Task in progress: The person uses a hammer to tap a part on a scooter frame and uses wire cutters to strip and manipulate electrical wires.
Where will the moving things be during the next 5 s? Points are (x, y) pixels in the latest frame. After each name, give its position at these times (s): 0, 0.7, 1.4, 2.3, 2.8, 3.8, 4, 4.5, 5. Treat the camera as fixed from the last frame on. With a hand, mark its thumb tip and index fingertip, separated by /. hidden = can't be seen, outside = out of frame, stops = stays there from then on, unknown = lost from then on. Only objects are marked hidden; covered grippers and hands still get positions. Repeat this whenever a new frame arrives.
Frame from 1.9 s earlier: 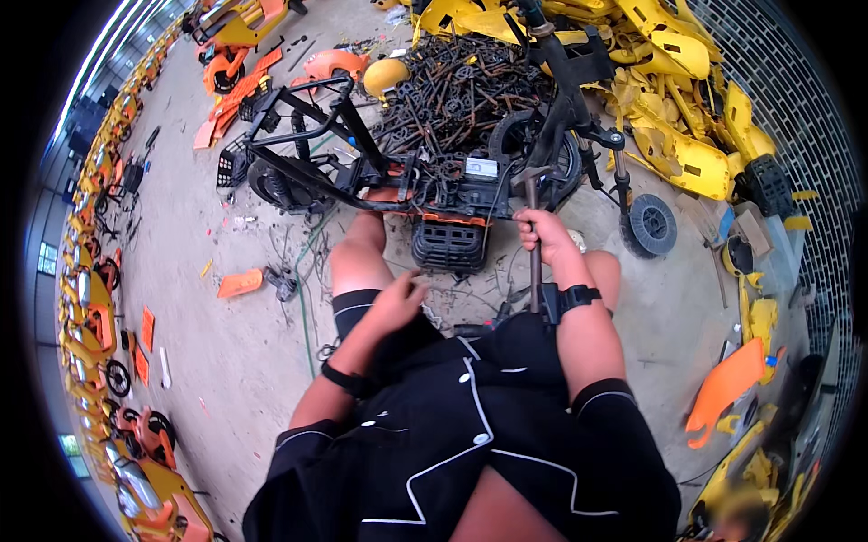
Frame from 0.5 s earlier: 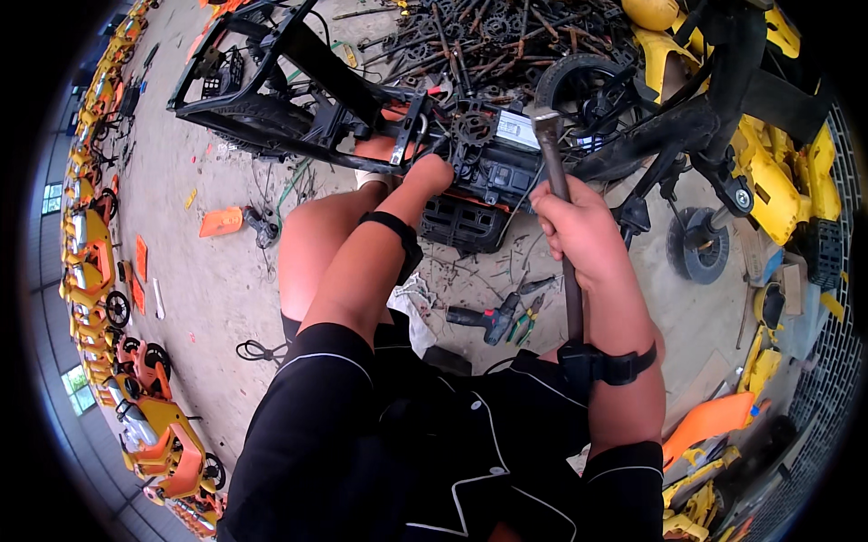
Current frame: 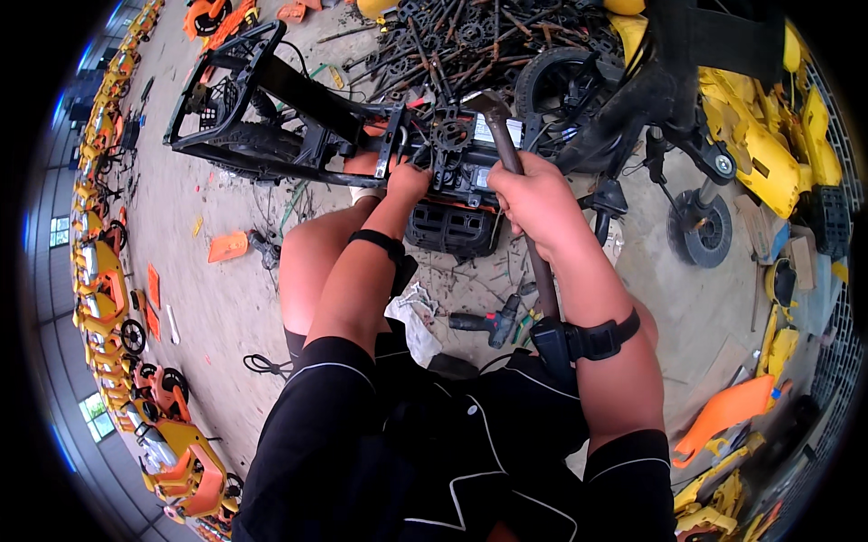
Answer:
steel hammer: (513, 160) (625, 184) (580, 136) (679, 199) (676, 217) (660, 226) (670, 239) (669, 233) (661, 202)
black electrical cable with connector: hidden (480, 199) (404, 173) (653, 154) (590, 190) (594, 188) (596, 189) (594, 187) (589, 184)
left hand: (430, 170)/(420, 178) (488, 202)/(481, 193) (416, 191)/(413, 117) (648, 166)/(645, 137) (586, 197)/(578, 187) (588, 193)/(580, 183) (588, 193)/(580, 184) (587, 190)/(579, 183) (585, 188)/(581, 175)
right hand: (493, 175)/(495, 183) (595, 186)/(589, 186) (565, 153)/(552, 157) (664, 189)/(657, 194) (663, 224)/(672, 206) (645, 241)/(657, 226) (643, 240)/(656, 226) (648, 240)/(657, 230) (649, 215)/(655, 209)

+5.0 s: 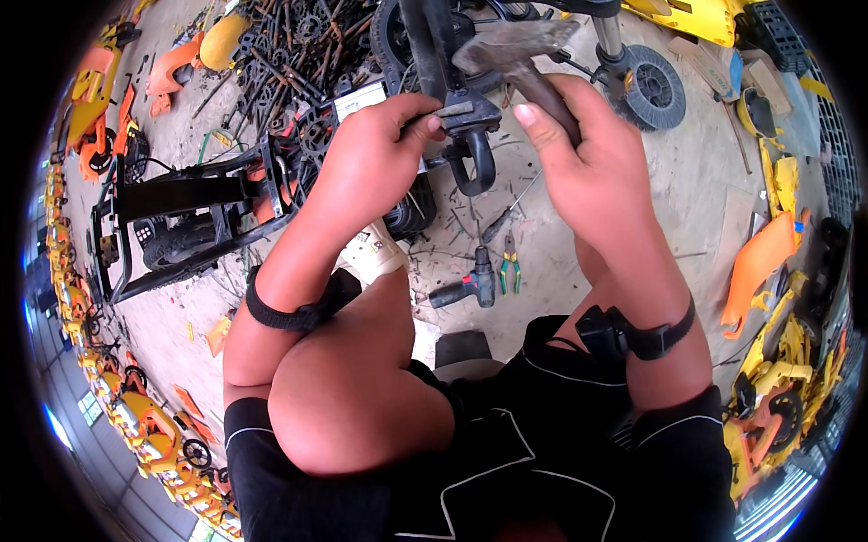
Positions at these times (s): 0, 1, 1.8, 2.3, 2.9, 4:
steel hammer: (534, 84) (506, 95) (390, 205) (388, 104) (392, 144) (386, 130)
black electrical cable with connector: (445, 112) (394, 86) (289, 87) (300, 108) (325, 120) (338, 137)
left hand: (438, 121)/(433, 108) (395, 96)/(402, 92) (268, 81)/(284, 72) (277, 92)/(291, 83) (294, 84)/(312, 80) (332, 133)/(344, 128)
right hand: (522, 110)/(535, 97) (473, 117)/(489, 116) (420, 231)/(416, 202) (385, 133)/(390, 110) (427, 239)/(417, 223) (497, 282)/(526, 278)

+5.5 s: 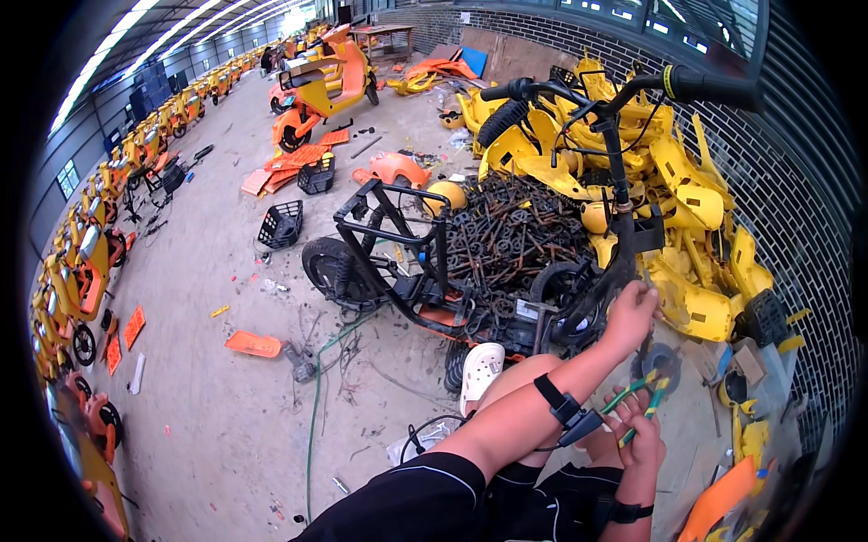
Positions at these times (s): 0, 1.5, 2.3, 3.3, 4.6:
black electrical cable with connector: (643, 282) (589, 284) (600, 309) (605, 297) (604, 299)
green and yellow wire cutters: (640, 401) (603, 331) (616, 340) (613, 332) (605, 337)
left hand: (654, 291)/(653, 294) (601, 290)/(599, 282) (612, 319)/(610, 311) (609, 293)/(606, 293) (607, 294)/(605, 296)
right hand: (630, 420)/(634, 384) (574, 357)/(598, 316) (581, 362)/(590, 333) (585, 358)/(575, 342) (579, 364)/(568, 340)

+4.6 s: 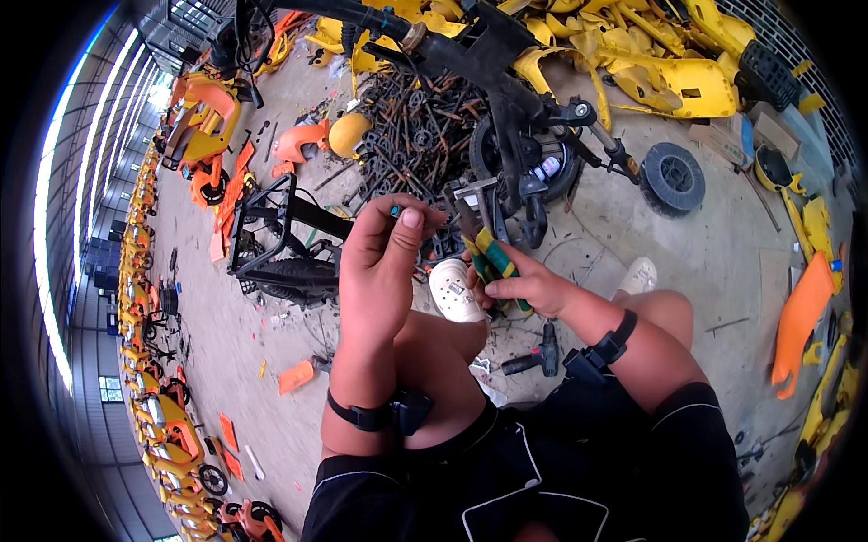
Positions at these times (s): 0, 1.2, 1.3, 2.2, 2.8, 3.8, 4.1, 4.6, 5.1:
black electrical cable with connector: (420, 217) (458, 274) (461, 279) (359, 218) (401, 217) (413, 220) (416, 218) (442, 221) (514, 196)
green and yellow wire cutters: (487, 251) (522, 290) (526, 293) (550, 268) (497, 270) (492, 264) (496, 262) (512, 263) (539, 285)
left hand: (416, 210)/(425, 207) (377, 209)/(394, 219) (384, 214)/(399, 222) (285, 202)/(303, 202) (333, 198)/(359, 191) (384, 204)/(405, 198) (387, 203)/(408, 195) (417, 203)/(438, 196) (514, 190)/(527, 193)
right hand: (488, 289)/(467, 256) (505, 315)/(503, 283) (515, 313)/(510, 284) (540, 270)/(520, 250) (503, 312)/(466, 273) (488, 298)/(463, 260) (492, 296)/(465, 258) (504, 292)/(490, 274) (526, 307)/(517, 291)

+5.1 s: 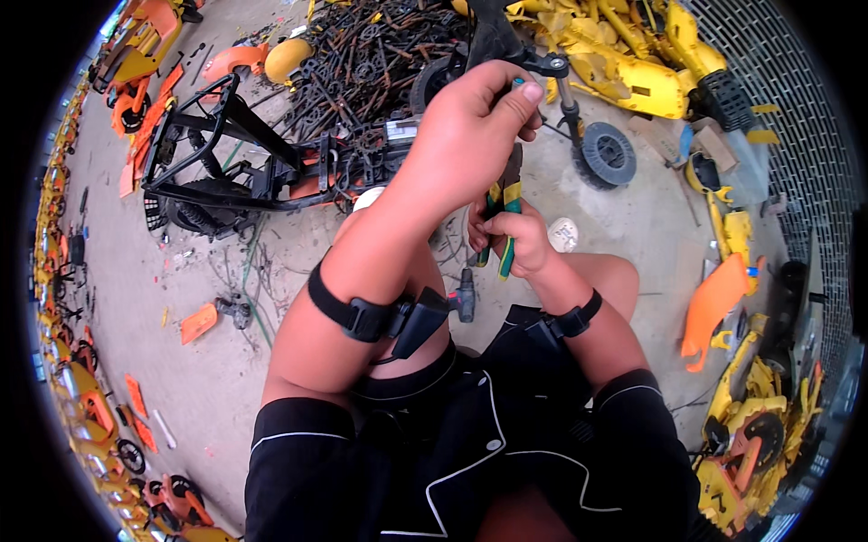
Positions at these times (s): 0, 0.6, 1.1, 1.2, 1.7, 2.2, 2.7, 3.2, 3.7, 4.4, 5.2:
black electrical cable with connector: (529, 98) (539, 93) (439, 66) (396, 70) (410, 117) (437, 126) (466, 134) (562, 186) (567, 173) (599, 210) (533, 151)
green and yellow wire cutters: (505, 203) (517, 230) (478, 237) (475, 223) (446, 211) (455, 200) (479, 201) (525, 242) (517, 246) (512, 236) (499, 215)
left hand: (536, 90)/(537, 100) (543, 76)/(554, 82) (406, 32)/(438, 35) (363, 37)/(404, 35) (388, 97)/(414, 83) (431, 111)/(437, 104) (469, 127)/(468, 114) (568, 189)/(563, 178) (575, 174)/(561, 166) (609, 193)/(609, 192) (547, 136)/(542, 135)
right hand: (489, 224)/(480, 208) (501, 237)/(500, 234) (467, 244)/(455, 233) (464, 241)/(449, 222) (438, 253)/(404, 199) (448, 241)/(417, 190) (463, 234)/(437, 192) (508, 237)/(498, 239) (503, 254)/(495, 246) (500, 234)/(494, 224) (486, 245)/(473, 199)

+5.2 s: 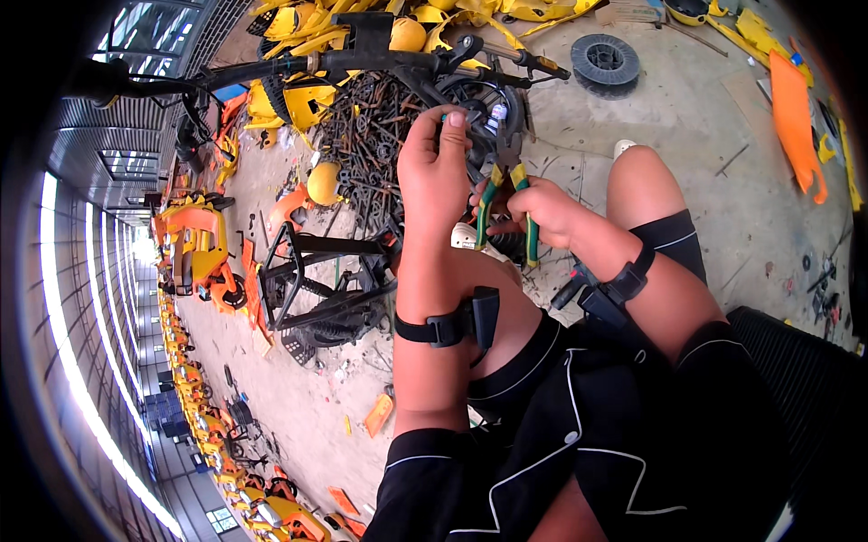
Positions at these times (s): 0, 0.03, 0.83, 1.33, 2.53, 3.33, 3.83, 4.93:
black electrical cable with connector: (464, 130) (463, 131) (483, 132) (486, 131) (486, 132) (460, 120) (450, 128) (473, 140)
green and yellow wire cutters: (507, 187) (507, 188) (507, 190) (512, 188) (527, 232) (527, 206) (513, 195) (509, 192)
black scooter frame: (391, 257) (391, 257) (391, 257) (398, 245) (386, 182) stops
left hand: (457, 114)/(464, 114) (456, 115)/(463, 114) (481, 127)/(481, 120) (488, 126)/(485, 121) (493, 128)/(486, 122) (468, 117)/(466, 113) (451, 128)/(454, 123) (474, 145)/(473, 139)
right hand: (513, 216)/(480, 191) (512, 217)/(480, 192) (510, 218)/(483, 198) (513, 214)/(486, 198) (516, 206)/(504, 202) (529, 208)/(503, 194) (521, 220)/(486, 201) (514, 217)/(484, 202)

